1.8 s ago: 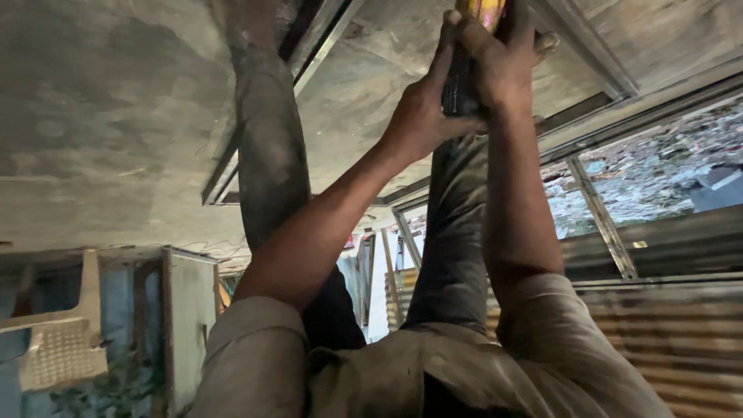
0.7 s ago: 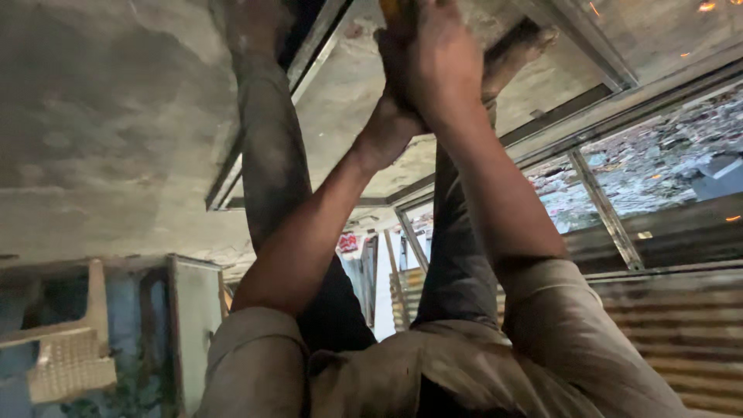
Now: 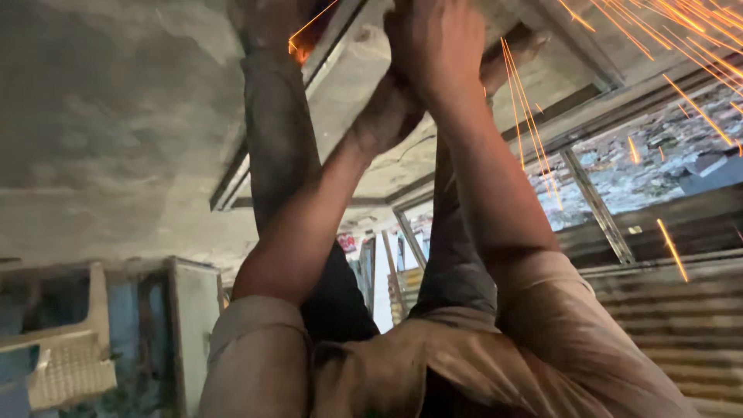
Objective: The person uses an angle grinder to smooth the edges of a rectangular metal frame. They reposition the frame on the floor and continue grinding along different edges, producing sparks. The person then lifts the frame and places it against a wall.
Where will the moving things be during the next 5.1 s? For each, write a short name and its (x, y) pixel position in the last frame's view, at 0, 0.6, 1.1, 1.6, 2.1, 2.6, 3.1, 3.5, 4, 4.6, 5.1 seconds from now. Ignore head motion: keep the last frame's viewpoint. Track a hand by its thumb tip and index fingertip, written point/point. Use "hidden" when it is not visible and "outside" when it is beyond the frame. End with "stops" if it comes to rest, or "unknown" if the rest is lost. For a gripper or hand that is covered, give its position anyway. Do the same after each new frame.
yellow and black angle grinder: (402, 9) (486, 98) (481, 241) (379, 318) (293, 346) (348, 314) (360, 255) (381, 212) (385, 193) (384, 197) (383, 199)
left hand: (437, 97)/(444, 51) (441, 189)/(449, 110) (306, 245)/(306, 210) (393, 255)/(400, 232) (455, 270)/(463, 259) (429, 274)/(433, 266) (379, 266)/(378, 255) (382, 230)/(383, 209) (387, 206)/(386, 189) stops
right hand: (391, 24)/(414, 4) (451, 125)/(514, 94) (464, 255)/(472, 231) (382, 318)/(378, 311) (292, 345)/(289, 352) (358, 311)/(346, 309) (369, 258)/(357, 253) (390, 218)/(373, 214) (391, 199)/(380, 201) stops

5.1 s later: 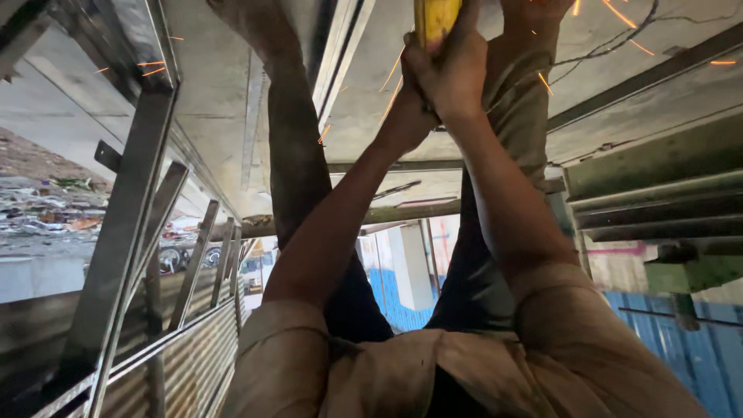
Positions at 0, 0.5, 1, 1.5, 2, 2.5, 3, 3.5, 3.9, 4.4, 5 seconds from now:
yellow and black angle grinder: (438, 17) (441, 18) (437, 18) (433, 23) (438, 21) (444, 15) (443, 16) (443, 17) outside outside outside
left hand: (455, 100)/(414, 37) (451, 105)/(426, 46) (449, 105)/(410, 45) (448, 107)/(410, 43) (452, 108)/(410, 42) (455, 107)/(412, 40) (454, 104)/(411, 40) (458, 101)/(423, 36) (476, 109)/(425, 25) (504, 112)/(442, 12) (501, 129)/(463, 31)
right hand: (411, 36)/outside (413, 45)/outside (413, 39)/outside (408, 39)/outside (411, 39)/outside (417, 36)/outside (418, 32)/outside (418, 26)/(459, 1) (437, 18)/outside outside (456, 25)/outside

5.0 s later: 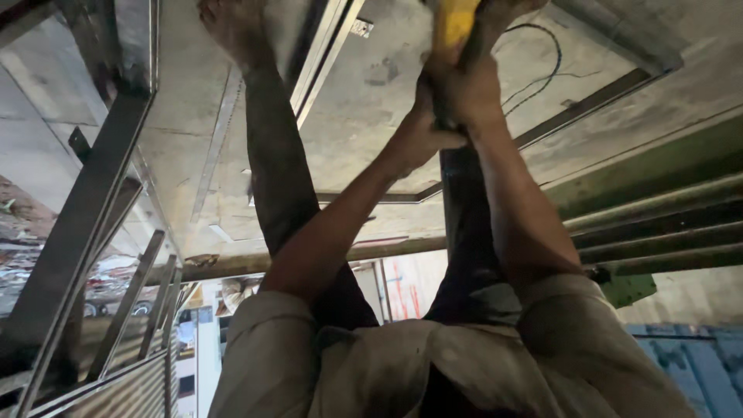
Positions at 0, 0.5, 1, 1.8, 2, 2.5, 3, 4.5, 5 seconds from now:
yellow and black angle grinder: (456, 23) (400, 40) (397, 16) (425, 13) (430, 22) outside (431, 12) outside outside
left hand: (466, 139)/(434, 63) (452, 128)/(432, 73) (467, 112)/(454, 63) (455, 100)/(406, 37) (452, 100)/(415, 47) (454, 86)/(409, 31) (455, 95)/(426, 48) (472, 101)/(428, 18) (485, 94)/outside
right hand: (428, 58)/(463, 22) (397, 79)/(412, 19) (407, 61)/outside (413, 35)/outside (412, 29)/outside (412, 18)/outside (410, 25)/outside (442, 10)/outside outside

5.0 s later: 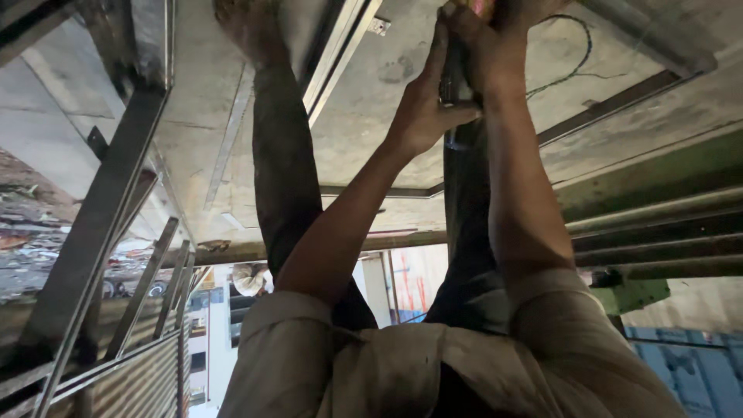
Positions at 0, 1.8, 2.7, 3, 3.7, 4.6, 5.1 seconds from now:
yellow and black angle grinder: (474, 7) (418, 11) (624, 276) (567, 275) (586, 156) (624, 100) (618, 106)
left hand: (477, 113)/(433, 19) (442, 105)/(420, 20) (375, 200)/(376, 192) (597, 238)/(605, 223) (563, 188)/(581, 148) (594, 133)/(607, 104) (590, 130)/(590, 118)
right hand: (457, 12)/(469, 0) (409, 4)/outside (618, 283)/(619, 263) (573, 275)/(571, 266) (605, 164)/(577, 160) (642, 103)/(624, 107) (644, 104)/(627, 108)

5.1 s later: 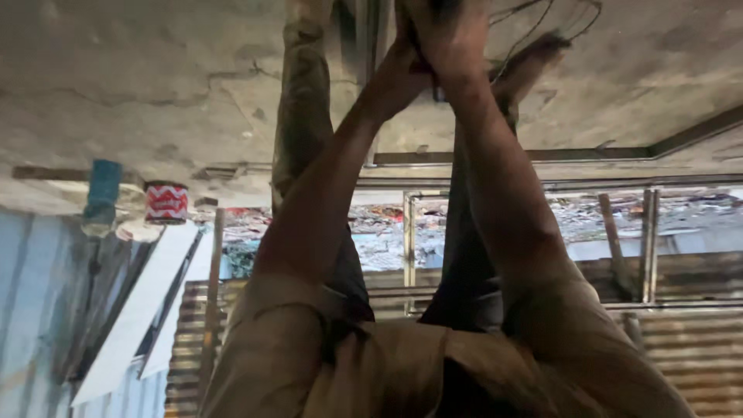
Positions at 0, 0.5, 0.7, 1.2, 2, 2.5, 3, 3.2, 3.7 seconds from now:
yellow and black angle grinder: (427, 5) outside outside outside outside outside outside outside outside
left hand: (440, 81)/(443, 50) (435, 87)/(437, 41) (435, 87)/(434, 42) (432, 90)/(425, 35) (435, 91)/(439, 66) (433, 86)/(435, 40) (437, 87)/(426, 20) (438, 89)/(437, 33) (436, 89)/(423, 20)
right hand: outside outside (404, 2)/outside outside outside outside outside outside outside

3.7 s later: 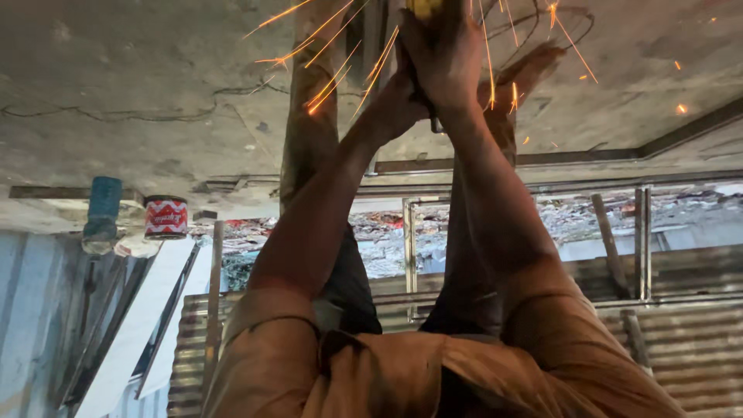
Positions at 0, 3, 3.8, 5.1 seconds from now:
yellow and black angle grinder: (424, 8) (496, 3) outside outside
left hand: (438, 104)/(423, 41) (513, 107)/(491, 19) (534, 64)/outside (512, 46)/outside
right hand: (407, 16)/(428, 13) (479, 19)/(500, 5) outside outside

